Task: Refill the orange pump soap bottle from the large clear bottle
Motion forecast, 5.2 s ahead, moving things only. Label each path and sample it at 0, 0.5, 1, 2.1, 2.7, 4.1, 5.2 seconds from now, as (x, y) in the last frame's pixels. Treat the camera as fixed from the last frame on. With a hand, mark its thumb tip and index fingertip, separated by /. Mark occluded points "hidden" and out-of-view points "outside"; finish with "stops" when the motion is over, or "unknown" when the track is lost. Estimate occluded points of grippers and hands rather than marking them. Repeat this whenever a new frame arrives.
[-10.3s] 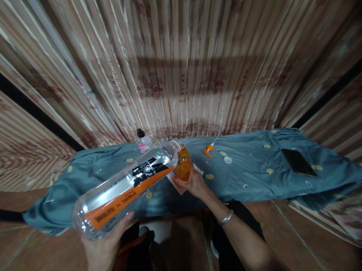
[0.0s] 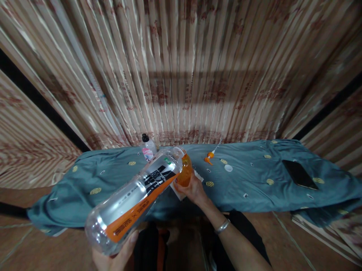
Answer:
left hand: (135, 220)/(119, 208) (137, 222)/(116, 206) (136, 222)/(110, 205) (138, 221)/(111, 205) (139, 221)/(112, 203) stops

